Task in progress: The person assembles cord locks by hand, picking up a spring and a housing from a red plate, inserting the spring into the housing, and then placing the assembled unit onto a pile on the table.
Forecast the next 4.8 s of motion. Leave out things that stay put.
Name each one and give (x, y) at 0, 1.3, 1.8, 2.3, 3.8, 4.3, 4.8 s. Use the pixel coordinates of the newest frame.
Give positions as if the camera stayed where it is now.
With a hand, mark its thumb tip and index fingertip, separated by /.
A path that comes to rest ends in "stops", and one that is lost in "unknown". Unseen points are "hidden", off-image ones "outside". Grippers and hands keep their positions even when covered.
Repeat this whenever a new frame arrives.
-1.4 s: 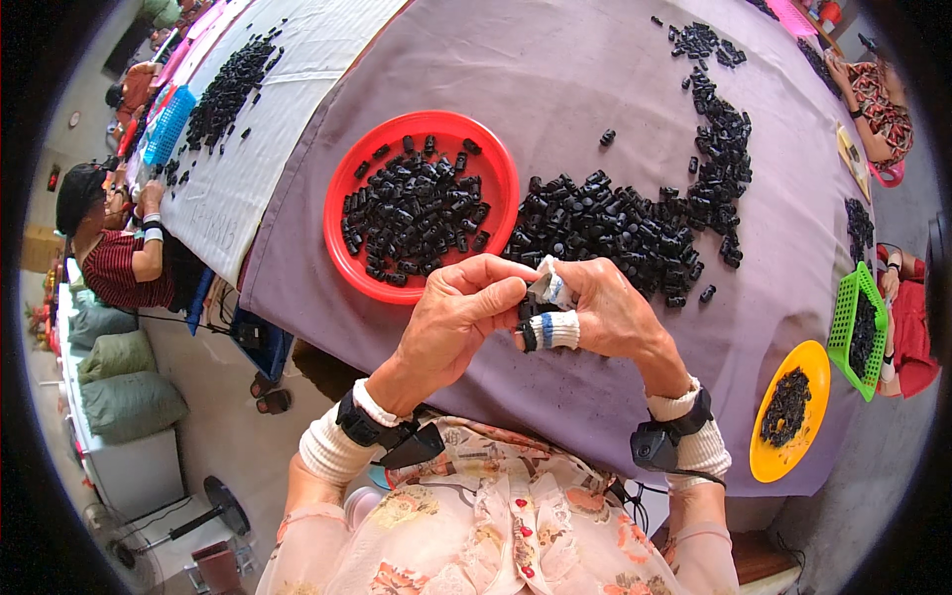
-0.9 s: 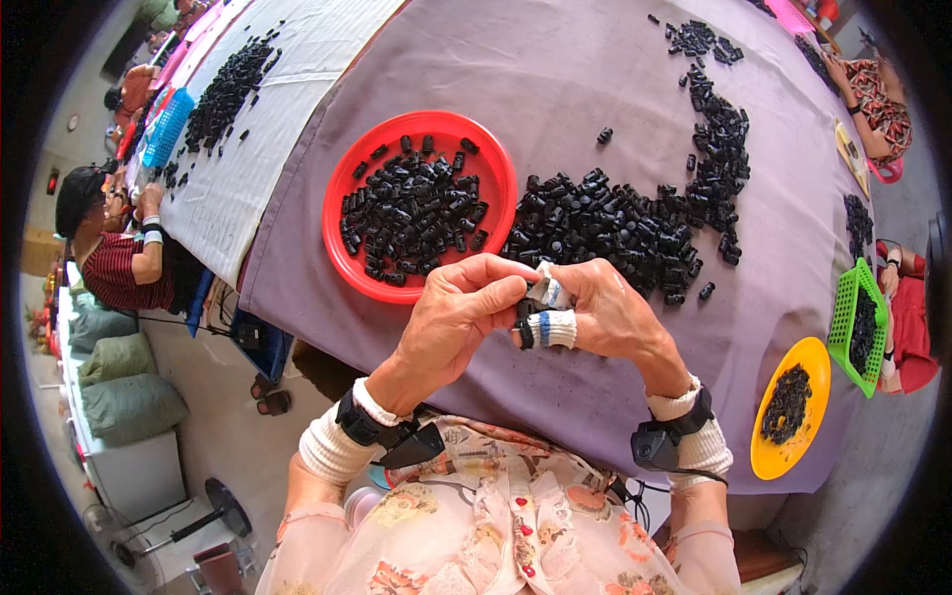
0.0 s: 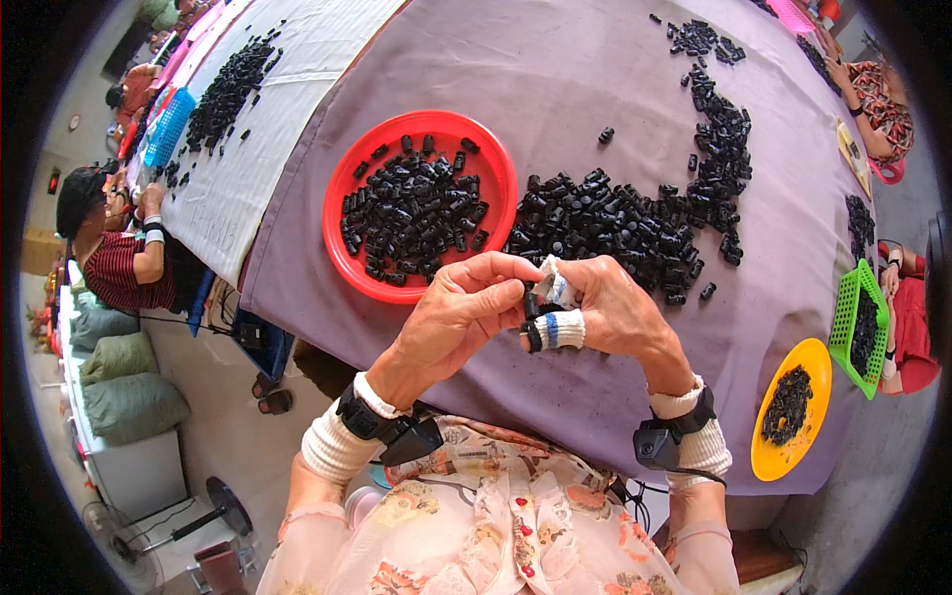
left hand: (510, 281)/(532, 269) (514, 282)/(530, 266) (522, 286)/(528, 268) (520, 287)/(529, 269) (485, 242)/(484, 224) (541, 268)/(542, 255) (541, 288)/(544, 272)
right hand: (527, 338)/(547, 304) (527, 322)/(547, 295) (525, 319)/(542, 294) (521, 318)/(541, 295) (603, 270)/(610, 270) (586, 284)/(597, 288) (561, 273)/(564, 282)

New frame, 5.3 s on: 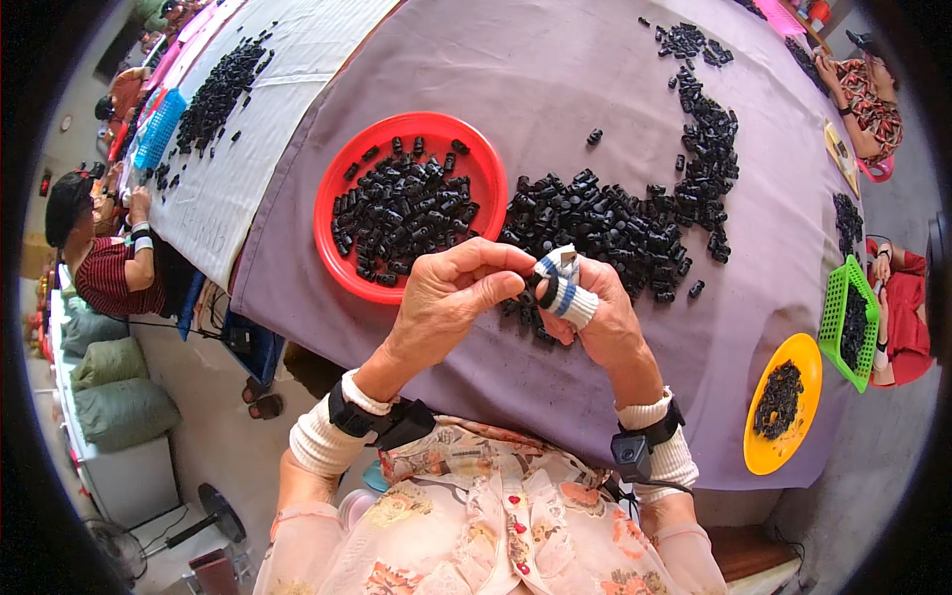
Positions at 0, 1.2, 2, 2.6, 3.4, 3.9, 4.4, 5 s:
left hand: (520, 280)/(525, 263) (494, 265)/(521, 252) (511, 280)/(531, 257) (508, 272)/(522, 255) (500, 255)/(516, 259) (520, 280)/(526, 260) (518, 272)/(526, 260) (503, 265)/(525, 247)
right hand: (538, 288)/(536, 292) (512, 321)/(531, 291) (520, 318)/(539, 290) (527, 303)/(545, 280) (525, 307)/(537, 284) (529, 306)/(539, 287) (527, 304)/(537, 289) (518, 311)/(531, 289)

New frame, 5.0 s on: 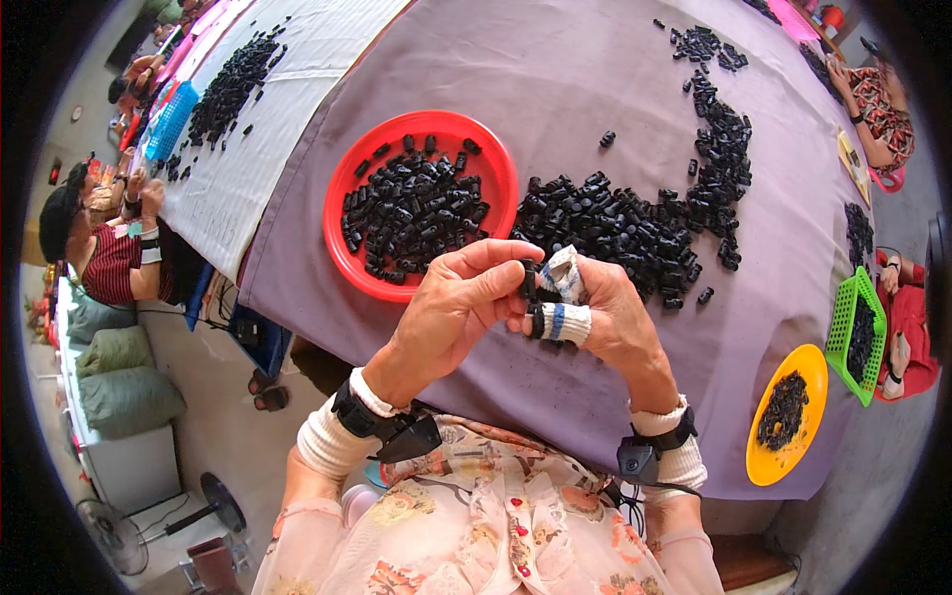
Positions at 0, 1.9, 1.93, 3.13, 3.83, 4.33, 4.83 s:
black cord lock: (528, 280) (534, 294) (535, 293) (535, 299) stops
left hand: (511, 267)/(533, 249) (519, 273)/(538, 264) (520, 274)/(539, 265) (523, 280)/(535, 272) (521, 282)/(531, 275) (515, 276)/(533, 267) (514, 281)/(535, 266)
right hand: (524, 313)/(538, 291) (519, 333)/(547, 310) stops

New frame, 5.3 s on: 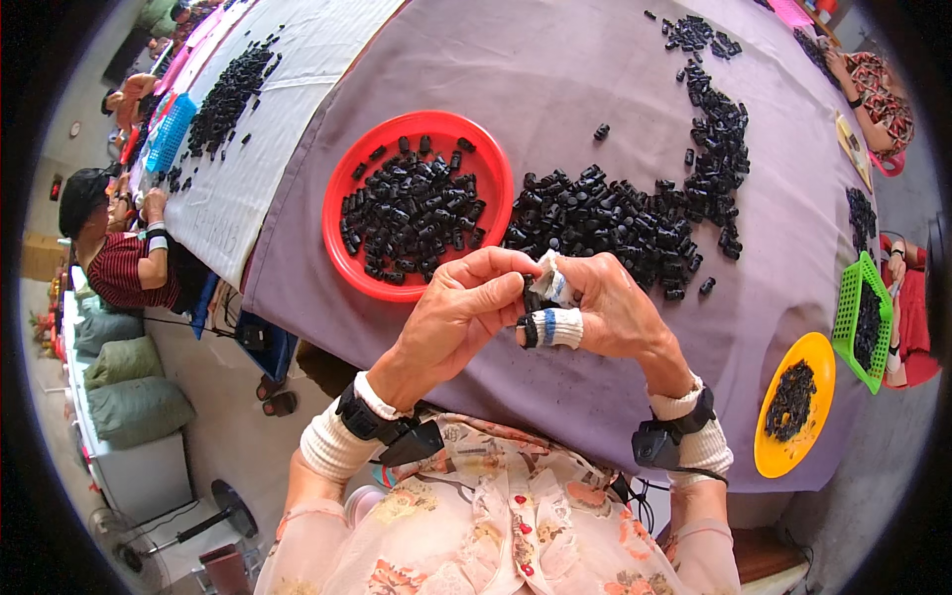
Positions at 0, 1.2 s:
right hand: (520, 334)/(552, 300) (520, 343)/(547, 320)

